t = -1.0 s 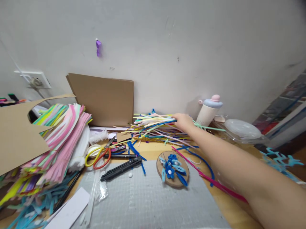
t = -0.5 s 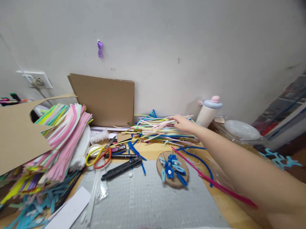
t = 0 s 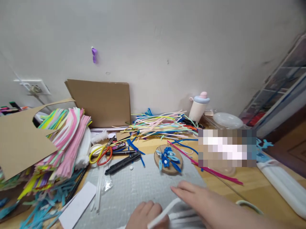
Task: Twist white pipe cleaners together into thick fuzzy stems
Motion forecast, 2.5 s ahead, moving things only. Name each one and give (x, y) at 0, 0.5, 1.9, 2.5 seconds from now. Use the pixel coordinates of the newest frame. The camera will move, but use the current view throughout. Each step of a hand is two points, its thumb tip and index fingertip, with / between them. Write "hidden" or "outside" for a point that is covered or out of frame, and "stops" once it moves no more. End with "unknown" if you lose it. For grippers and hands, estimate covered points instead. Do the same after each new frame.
bunch of white pipe cleaners: (171, 215) outside outside outside
scissors with pale green handles: (249, 207) (249, 207) outside outside
right hand: (199, 212)/(170, 192) outside/(167, 224) outside/(235, 216) outside/(253, 218)

